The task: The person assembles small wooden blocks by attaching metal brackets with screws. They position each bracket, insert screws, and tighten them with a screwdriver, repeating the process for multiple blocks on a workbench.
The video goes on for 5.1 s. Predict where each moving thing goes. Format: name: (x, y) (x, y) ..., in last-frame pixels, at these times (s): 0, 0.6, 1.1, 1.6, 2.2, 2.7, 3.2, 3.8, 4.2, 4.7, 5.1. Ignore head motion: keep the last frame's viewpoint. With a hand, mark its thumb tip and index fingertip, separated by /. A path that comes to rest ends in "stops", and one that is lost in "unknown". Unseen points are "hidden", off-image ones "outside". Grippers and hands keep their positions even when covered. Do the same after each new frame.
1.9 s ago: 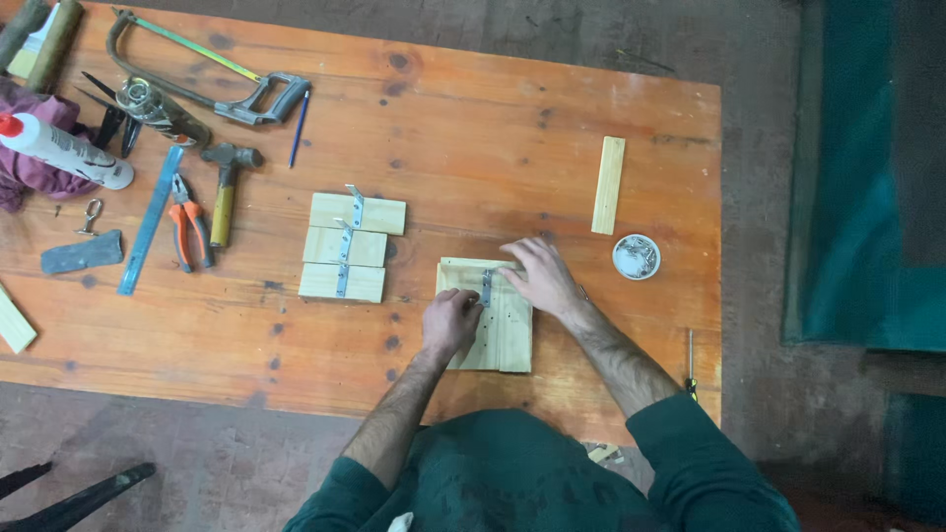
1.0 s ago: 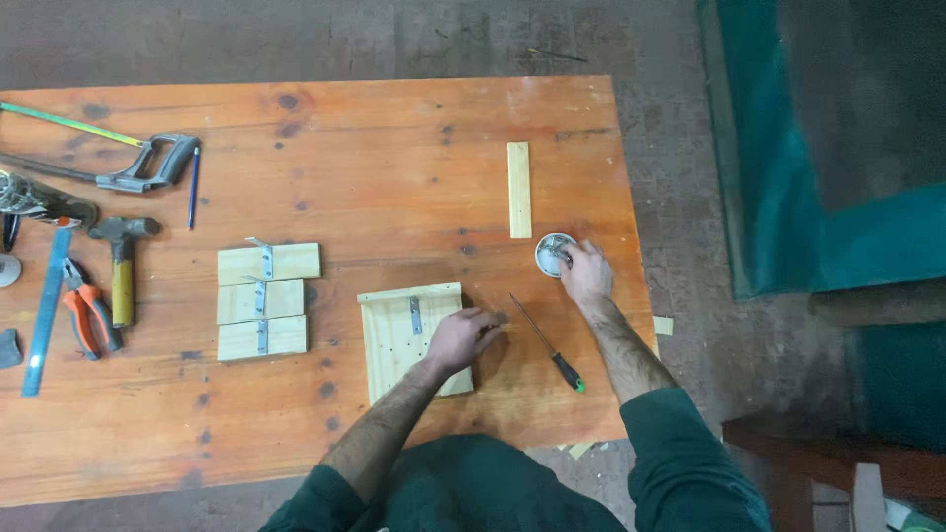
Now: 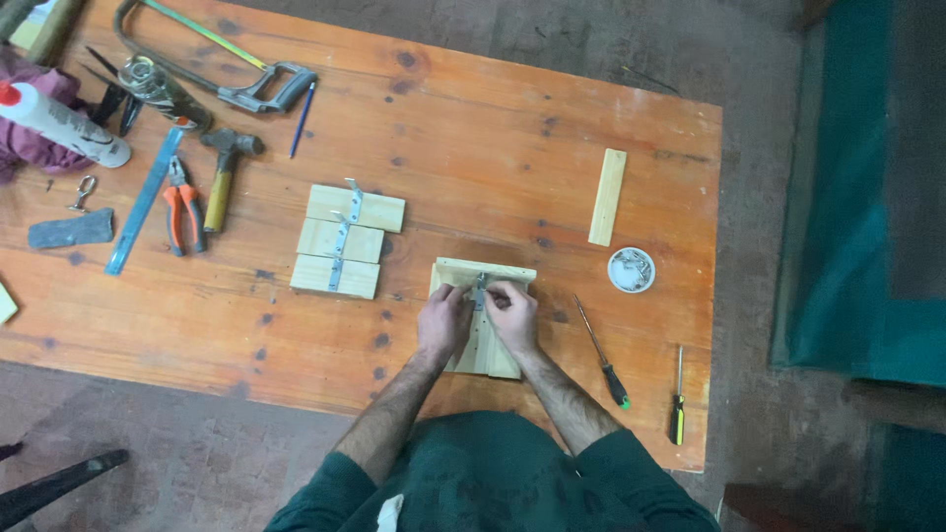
screwdriver with black and green handle: (603, 359) (603, 359) (603, 359) (579, 323) (514, 283) (491, 278) (481, 277) hidden hidden hidden hidden
right hand: (486, 294)/(488, 287) (475, 287)/(473, 284) (578, 342)/(589, 328) (597, 341)/(592, 328) (525, 288)/(533, 284) (511, 277)/(508, 272) (502, 271)/(500, 267) (485, 267)/(483, 264) (487, 275)/(481, 271) stops

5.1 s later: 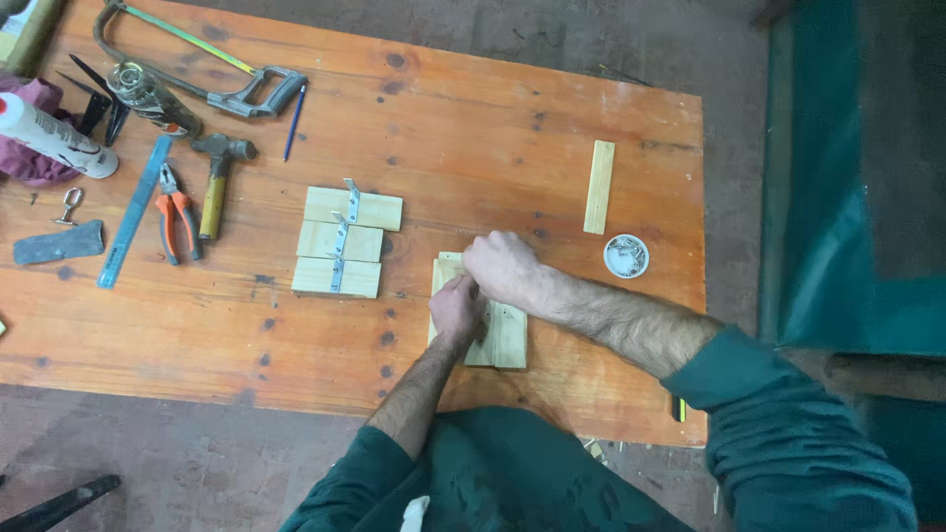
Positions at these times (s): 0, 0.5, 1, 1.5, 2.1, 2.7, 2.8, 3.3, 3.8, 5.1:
screwdriver with black and green handle: hidden hidden (619, 284) (678, 324) (701, 334) (624, 298) (608, 301) (580, 297) (576, 304) (522, 292)
small metal screw: hidden hidden hidden hidden hidden (560, 286) (532, 284) (479, 293) stops
left hand: (481, 291)/(472, 291) (482, 289)/(473, 290) (484, 288)/(488, 280) (610, 285)/(609, 278) (620, 259)/(619, 252) (555, 284)/(559, 274) (532, 285)/(533, 273) (475, 298)/(478, 288) (479, 302)/(485, 293) (481, 303)/(481, 277)
right hand: (484, 272)/(483, 269) (484, 277)/(486, 269) (634, 297)/(632, 284) (698, 354)/(687, 344) (716, 366)/(709, 352) (647, 321)/(644, 305) (634, 322)/(630, 304) (605, 313)/(594, 295) (601, 318)/(590, 301) (540, 303)/(542, 292)

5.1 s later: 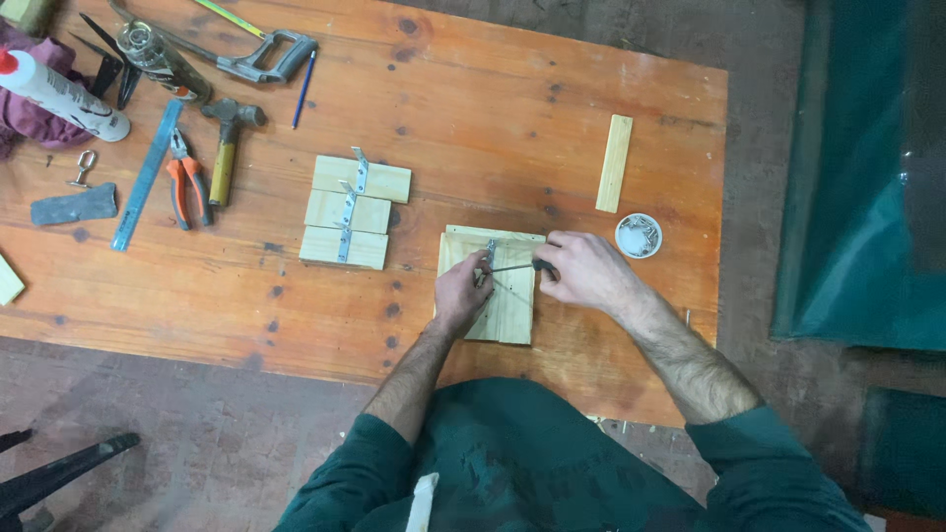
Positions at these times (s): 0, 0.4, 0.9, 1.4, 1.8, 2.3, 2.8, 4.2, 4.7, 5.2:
screwdriver with black and green handle: (529, 266) (523, 265) (502, 262) (491, 259) (496, 261) stops
right hand: (547, 278)/(550, 267) (535, 274)/(541, 266) (506, 259)/(516, 249) (505, 258)/(501, 242) (505, 259)/(508, 246) (496, 254)/(507, 238) (517, 257)/(511, 240) (509, 255)/(509, 247) (512, 252)/(516, 241) (514, 258)/(517, 245)

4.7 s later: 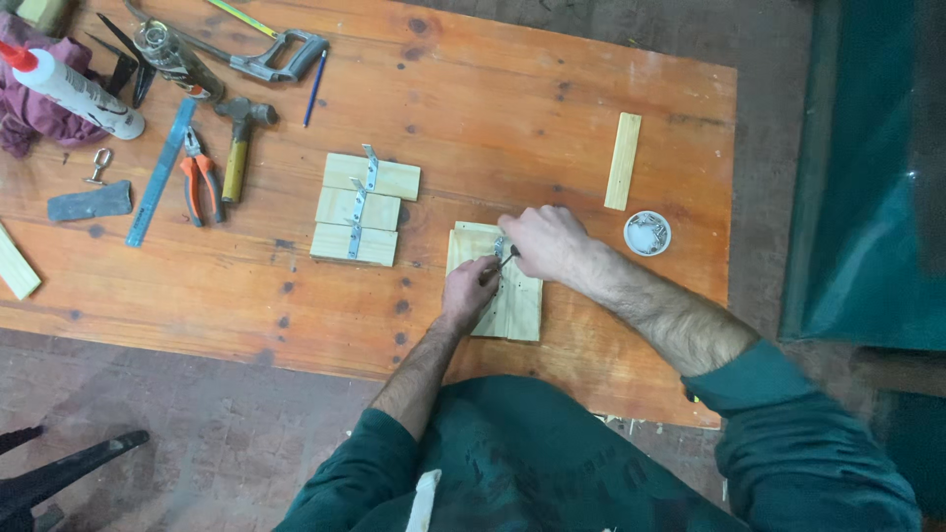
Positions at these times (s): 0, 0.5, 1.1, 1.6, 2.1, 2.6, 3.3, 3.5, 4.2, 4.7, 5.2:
right hand: (520, 249)/(524, 238) (522, 255)/(526, 242) (520, 266)/(513, 238) (504, 244)/(522, 235) (515, 252)/(523, 228) (501, 258)/(508, 237) (516, 255)/(519, 234) (515, 248)/(532, 233) (531, 266)/(534, 261) (513, 241)/(512, 240) (528, 235)/(536, 231)

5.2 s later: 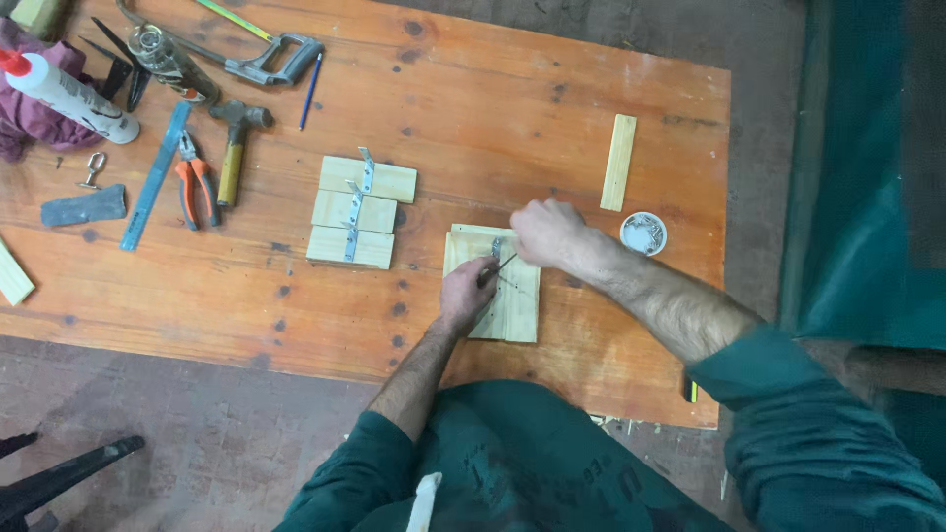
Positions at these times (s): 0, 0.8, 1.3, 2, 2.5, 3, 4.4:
screwdriver with black and green handle: (513, 257) (497, 264) (497, 260) (510, 266) (503, 266) (529, 294) (438, 231)
small wooden block with metal bracket: (350, 247) (350, 247) (350, 247) (350, 247) (350, 247) (350, 247) (368, 277)
left hand: (496, 277)/(499, 264) (495, 277)/(498, 264) (497, 278)/(498, 263) (498, 278)/(499, 260) (497, 278)/(501, 259) (430, 276)/(433, 262) (382, 269)/(370, 259)
right hand: (522, 240)/(530, 235) (513, 262)/(516, 264) (508, 258)/(511, 251) (522, 271)/(525, 265) (524, 255)/(526, 257) (530, 307)/(541, 301) (424, 264)/(426, 260)

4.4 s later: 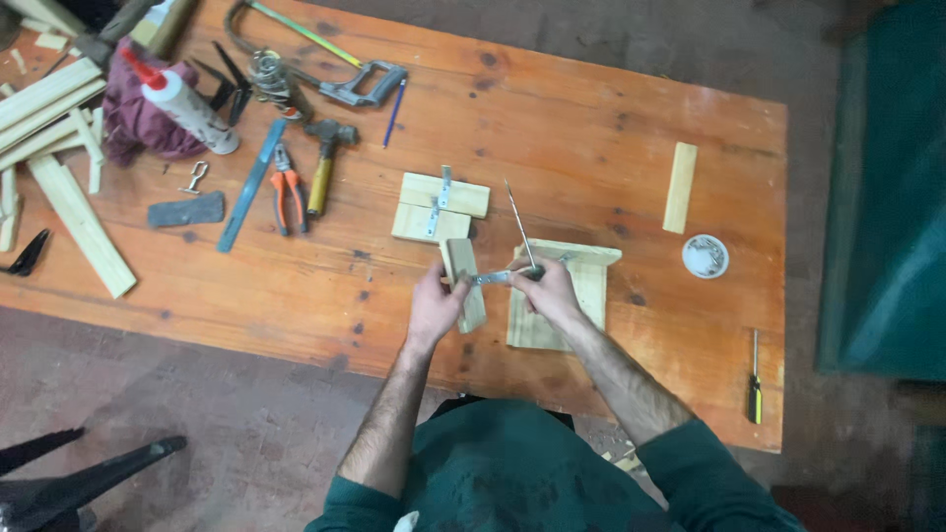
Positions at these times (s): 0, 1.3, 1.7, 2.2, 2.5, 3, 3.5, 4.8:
screwdriver with black and green handle: (525, 244) (569, 278) (572, 277) (638, 291) (660, 298) (662, 296) (644, 292) (639, 265)
small wooden block with metal bracket: (463, 284) (536, 289) (537, 287) (551, 285) (551, 285) (551, 285) (533, 288) (481, 285)
left hand: (471, 277)/(457, 268) (533, 291)/(519, 272) (537, 290)/(518, 273) (575, 277)/(578, 273) (638, 325)/(642, 318) (590, 296)/(587, 286) (524, 298)/(506, 284) (469, 279)/(459, 278)
right hand: (510, 275)/(510, 270) (558, 304)/(563, 302) (559, 305)/(563, 302) (619, 306)/(617, 311) (645, 315)/(644, 320) (651, 317)/(651, 323) (635, 314)/(634, 317) (617, 283)/(621, 274)

